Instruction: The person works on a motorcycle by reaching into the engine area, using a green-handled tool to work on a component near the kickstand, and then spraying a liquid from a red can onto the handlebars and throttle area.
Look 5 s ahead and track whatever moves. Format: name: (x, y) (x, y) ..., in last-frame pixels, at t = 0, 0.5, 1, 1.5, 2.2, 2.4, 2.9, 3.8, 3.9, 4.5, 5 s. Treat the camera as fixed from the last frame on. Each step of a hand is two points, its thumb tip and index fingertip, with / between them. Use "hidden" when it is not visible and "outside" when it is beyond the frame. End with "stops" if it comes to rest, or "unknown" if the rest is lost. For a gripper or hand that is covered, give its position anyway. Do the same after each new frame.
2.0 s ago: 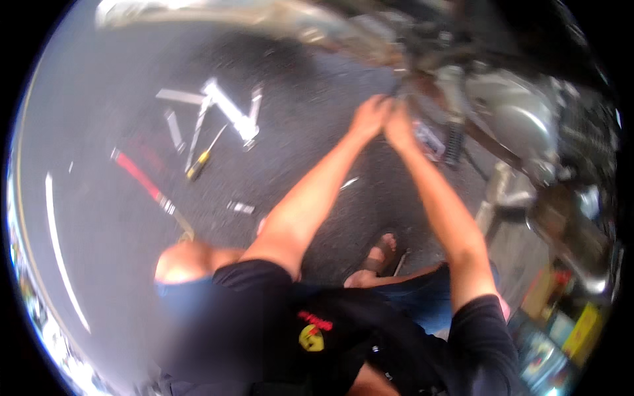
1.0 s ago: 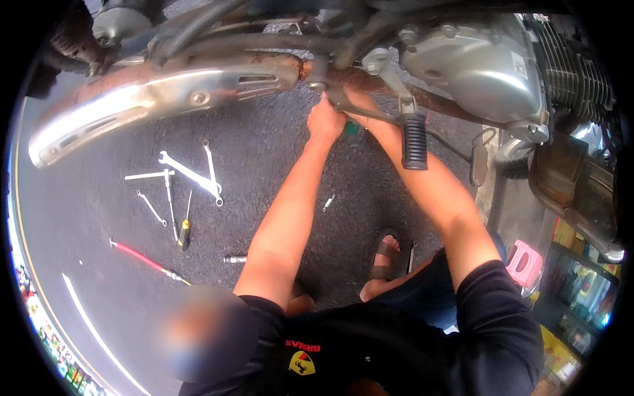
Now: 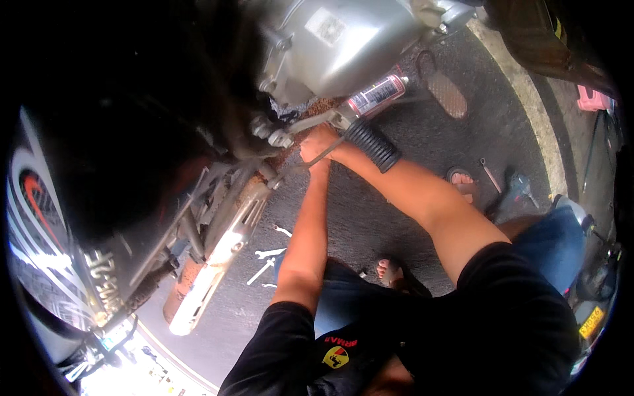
green T-handled spring hook: hidden hidden hidden (318, 178) (283, 172) (304, 154) (316, 140) (345, 203) stops
rusty metal brake pedal: (446, 94) (446, 94) (446, 94) (446, 94) (446, 94) (446, 94) (446, 94) (432, 119) (434, 120) (437, 118) (431, 124)
left hand: (325, 134)/(320, 133) (335, 136)/(320, 132) (332, 144)/(325, 136) (334, 175)/(315, 159) (343, 297)/(323, 278) (350, 297)/(335, 276) (370, 294)/(358, 263) (414, 287)/(411, 254) (418, 288)/(416, 254) (415, 280)/(410, 249) (416, 289)/(415, 255)
right hand: (302, 145)/(303, 131) (313, 131)/(315, 116) (303, 145)/(307, 120) (306, 158)/(304, 149) (285, 141)/(280, 142) (298, 130)/(298, 126) (311, 109)/(309, 106) (440, 139)/(426, 125) (439, 139)/(425, 125) (443, 145)/(432, 125) (443, 150)/(429, 130)

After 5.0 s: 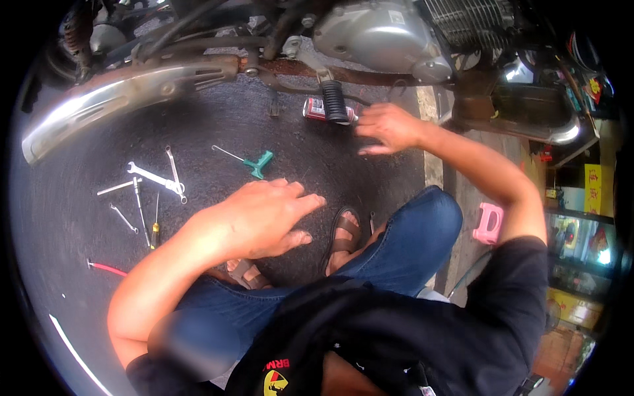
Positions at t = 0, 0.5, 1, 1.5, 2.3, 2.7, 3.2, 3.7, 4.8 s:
red and white spray can: (325, 111) (325, 111) (325, 111) (312, 107) (261, 191) (184, 155) (176, 135) (297, 145) (321, 111)
large silver combination wrench: (156, 178) (156, 178) (156, 178) (156, 178) (147, 187) (157, 230) (156, 223) stops
silver double-ring wrench: (175, 174) (175, 174) (175, 174) (175, 174) (165, 189) (179, 244) (176, 252) (176, 252) hidden
rusty metal brake pedal: (376, 123) (367, 126) hidden hidden (398, 109) stops
left hand: (305, 236)/(319, 198) (294, 254)/(306, 224) (298, 233)/(316, 194) (150, 190)/(141, 182) (182, 203)/(170, 190) (184, 251)/(177, 246) (154, 153)/(134, 115) (227, 145)/(201, 68) (272, 190)/(268, 154)
right hand: (367, 154)/(366, 134) (358, 151)/(359, 135) (348, 153)/(347, 138) (314, 119)/(317, 98) (247, 174)/(252, 149) (222, 109)/(219, 104) (240, 101)/(224, 95) (282, 153)/(296, 78) (305, 96)/(306, 48)

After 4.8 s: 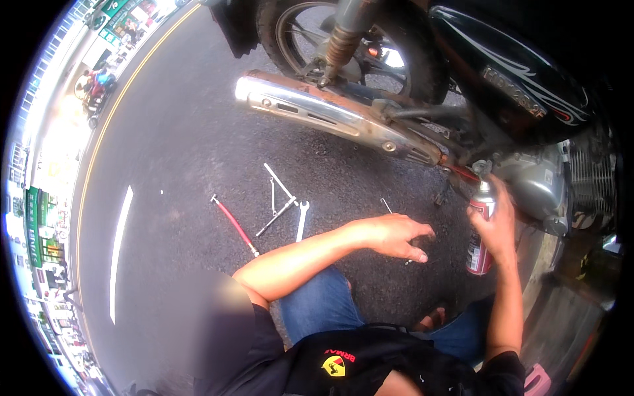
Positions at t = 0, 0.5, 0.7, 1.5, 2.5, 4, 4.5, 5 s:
red and white spray can: (480, 228) (476, 224) (481, 232) (482, 234) (492, 229) (447, 213) (450, 214) (442, 248)
left hand: (423, 260)/(432, 235) (421, 270)/(432, 242) (418, 275)/(430, 248) (412, 275)/(425, 249) (416, 268)/(427, 244) (406, 309)/(417, 286) (404, 312)/(421, 289) (397, 303)/(415, 275)
right hand: (475, 211)/(489, 176) (469, 208)/(489, 172) (469, 213)/(488, 177) (468, 214)/(486, 179) (471, 214)/(488, 179) (453, 191)/(474, 166) (455, 197)/(476, 173) (424, 258)/(429, 224)

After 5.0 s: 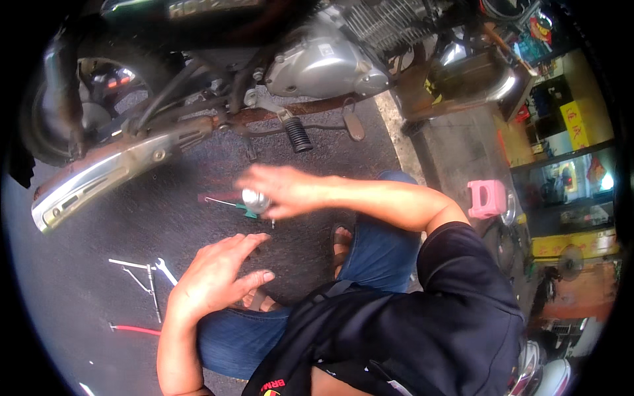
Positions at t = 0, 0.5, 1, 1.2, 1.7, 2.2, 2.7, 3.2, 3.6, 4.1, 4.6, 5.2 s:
red and white spray can: (257, 198) (318, 241) (318, 241) (318, 241) (318, 241) (296, 264) (290, 245) hidden hidden hidden hidden hidden
rusty metal brake pedal: (353, 123) (353, 123) (339, 131) (335, 130) (334, 132) (352, 118) (383, 94) (448, 51) hidden hidden hidden hidden
left hand: (272, 277)/(264, 239) (247, 251)/(235, 225) (246, 236)/(234, 212) (248, 238)/(236, 212) (257, 246)/(245, 217) (271, 258)/(258, 225) (253, 229)/(243, 218) (301, 365)/(311, 325) unknown
right hand: (268, 214)/(242, 184) (269, 207)/(253, 190) (321, 151)/(323, 141) (322, 145)/(323, 135) (316, 150)/(317, 141) (307, 273)/(301, 279) (313, 258)/(288, 258) (489, 374)/(359, 268) unknown

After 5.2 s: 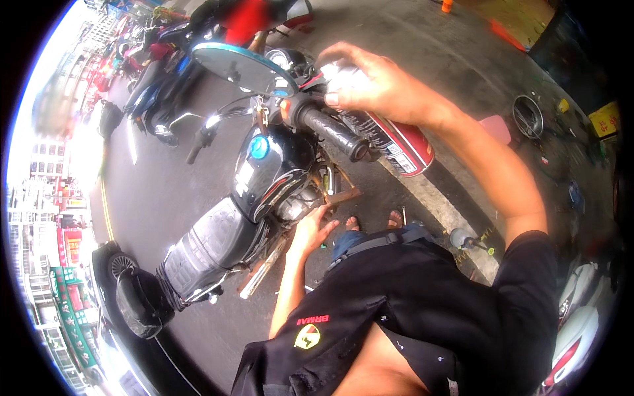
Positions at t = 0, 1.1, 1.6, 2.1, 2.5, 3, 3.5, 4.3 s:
red and white spray can: (384, 124) (382, 132) (463, 153) (345, 141) (330, 130) (326, 131) (418, 121) (249, 334)
black throttle grip: (335, 132) (335, 132) (337, 134) (333, 132) (331, 133) (319, 133) (309, 147) (262, 259)
left hand: (338, 223)/(330, 206) (326, 164)/(320, 146) (370, 155)/(377, 131) (379, 153)/(379, 140) (389, 156)/(387, 143) (388, 154)/(386, 141) (391, 144)/(388, 129) (309, 333)/(298, 327)
right hand: (332, 101)/(324, 66) (336, 92)/(334, 56) (463, 111)/(451, 67) (364, 91)/(342, 55) (345, 83)/(342, 43) (347, 91)/(340, 42) (438, 62)/(413, 21) (264, 289)/(243, 260)

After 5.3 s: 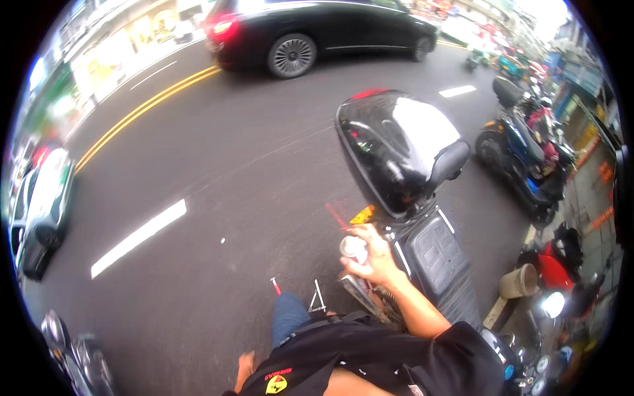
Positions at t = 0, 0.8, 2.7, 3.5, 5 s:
red and white spray can: (355, 253) (310, 164) (459, 188) (508, 271) (507, 356)
left hand: (253, 346)/(253, 348) (237, 156)/(238, 158) (438, 154)/(437, 155) (498, 237)/(496, 236) (488, 389)/outside
right hand: (343, 260)/(350, 231) (302, 158)/(315, 145) (466, 192)/(475, 201) (512, 275)/(513, 289) (510, 360)/(504, 374)

